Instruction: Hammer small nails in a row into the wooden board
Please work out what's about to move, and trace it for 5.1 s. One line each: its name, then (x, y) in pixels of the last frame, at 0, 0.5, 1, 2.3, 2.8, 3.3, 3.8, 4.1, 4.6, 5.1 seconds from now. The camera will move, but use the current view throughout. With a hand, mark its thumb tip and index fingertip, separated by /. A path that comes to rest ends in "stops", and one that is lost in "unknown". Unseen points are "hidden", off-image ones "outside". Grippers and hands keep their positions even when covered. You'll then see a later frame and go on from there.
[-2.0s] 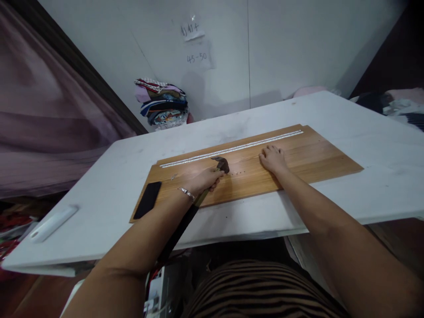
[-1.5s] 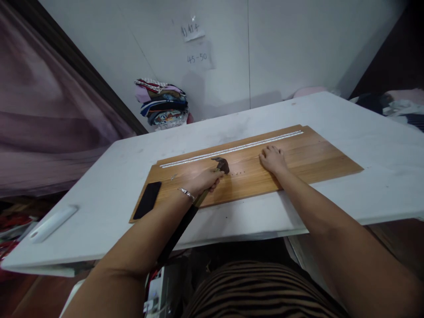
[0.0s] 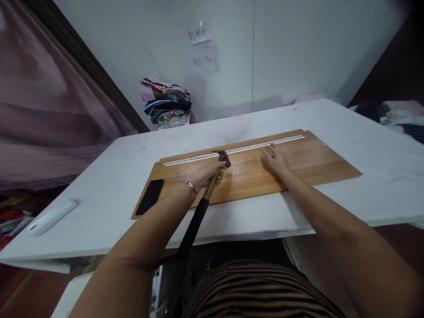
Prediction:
claw hammer with black grip: (206, 198) (242, 185) (265, 178) (267, 197) stops
left hand: (226, 164)/(225, 168) (235, 150)/(235, 156) unknown
right hand: (265, 153)/(263, 148) (233, 172)/(231, 172) (244, 165)/(249, 163) (240, 183)/(248, 181) stops

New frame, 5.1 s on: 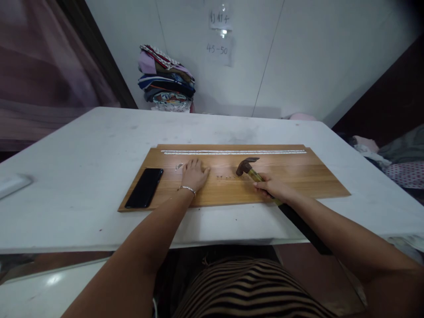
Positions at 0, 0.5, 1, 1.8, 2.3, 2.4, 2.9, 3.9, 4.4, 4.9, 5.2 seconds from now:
left hand: (208, 167)/(204, 165) (208, 167)/(204, 165) (207, 167)/(204, 165) (208, 167)/(205, 165) (207, 167)/(204, 165) (207, 167)/(204, 165) (207, 168)/(204, 165) (207, 167)/(204, 166) (207, 170)/(207, 173) (173, 169)/(173, 168) (175, 170)/(173, 171)

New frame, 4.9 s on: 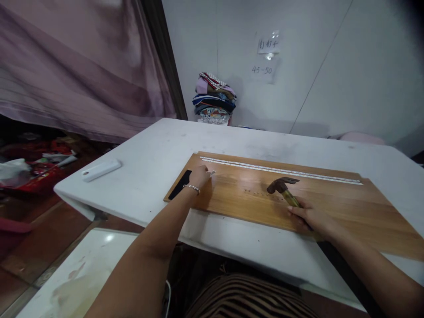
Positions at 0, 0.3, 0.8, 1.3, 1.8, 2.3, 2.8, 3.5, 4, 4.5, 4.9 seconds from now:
small metal nail: hidden hidden hidden (213, 172) (238, 191) (238, 191) (242, 191) (244, 191) hidden hidden hidden
left hand: (207, 173)/(207, 172) (209, 174)/(207, 174) (208, 175)/(204, 176) (208, 180)/(208, 182) (236, 193)/(237, 195) (237, 193)/(239, 196) (239, 194)/(239, 199) (238, 194)/(239, 198) (242, 194)/(243, 198) (234, 184)/(234, 186) (244, 191)/(244, 194)

